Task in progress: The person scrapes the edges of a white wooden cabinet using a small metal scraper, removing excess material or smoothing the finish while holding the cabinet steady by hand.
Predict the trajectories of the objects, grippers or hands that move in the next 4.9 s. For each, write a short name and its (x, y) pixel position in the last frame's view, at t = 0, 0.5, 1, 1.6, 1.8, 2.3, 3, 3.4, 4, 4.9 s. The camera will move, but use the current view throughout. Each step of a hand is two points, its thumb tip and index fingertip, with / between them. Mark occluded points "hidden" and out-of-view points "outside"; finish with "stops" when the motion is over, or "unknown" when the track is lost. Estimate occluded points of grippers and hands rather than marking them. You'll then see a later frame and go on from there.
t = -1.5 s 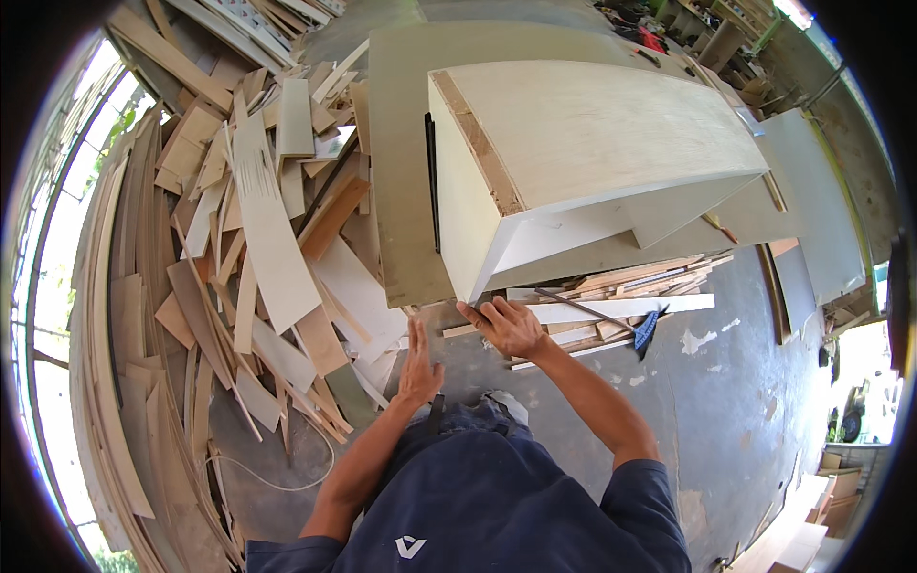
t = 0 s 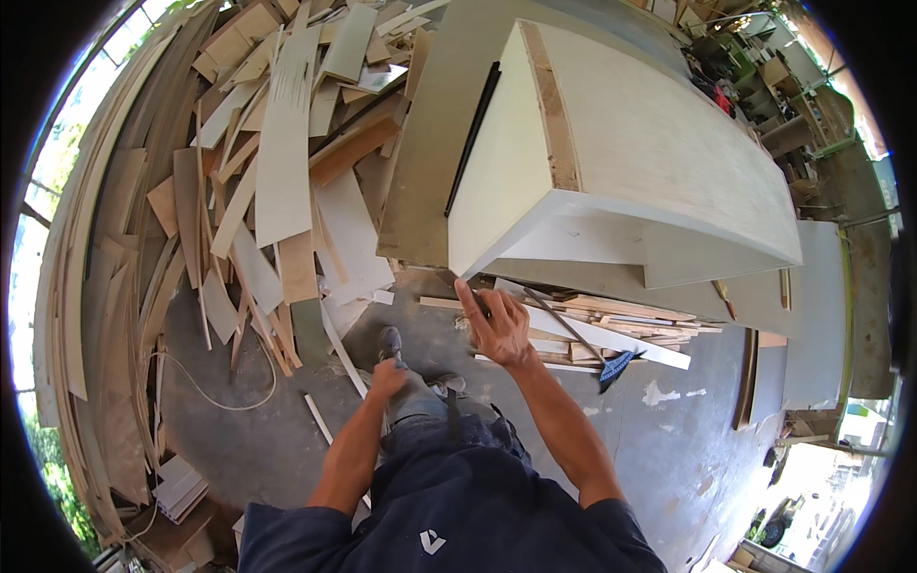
small metal scraper: (477, 286) (472, 292) (468, 295) (564, 313) (581, 307) (593, 237) (498, 251) (496, 265) (459, 301) hidden
left hand: (402, 372)/(395, 367) (344, 387)/(341, 377) (451, 297)/(418, 247) (483, 312)/(449, 266) (528, 317)/(478, 243) (532, 312)/(525, 254) (468, 335)/(480, 283) (445, 342)/(462, 290) (383, 320)/(385, 268) (478, 329)/(466, 302)
right hand: (476, 308)/(460, 282) (468, 326)/(449, 304) (459, 316)/(452, 294) (551, 341)/(567, 314) (570, 344)/(601, 309) (578, 297)/(612, 243) (507, 302)/(514, 246) (493, 305)/(500, 262) (456, 322)/(463, 300) (517, 435)/(521, 431)

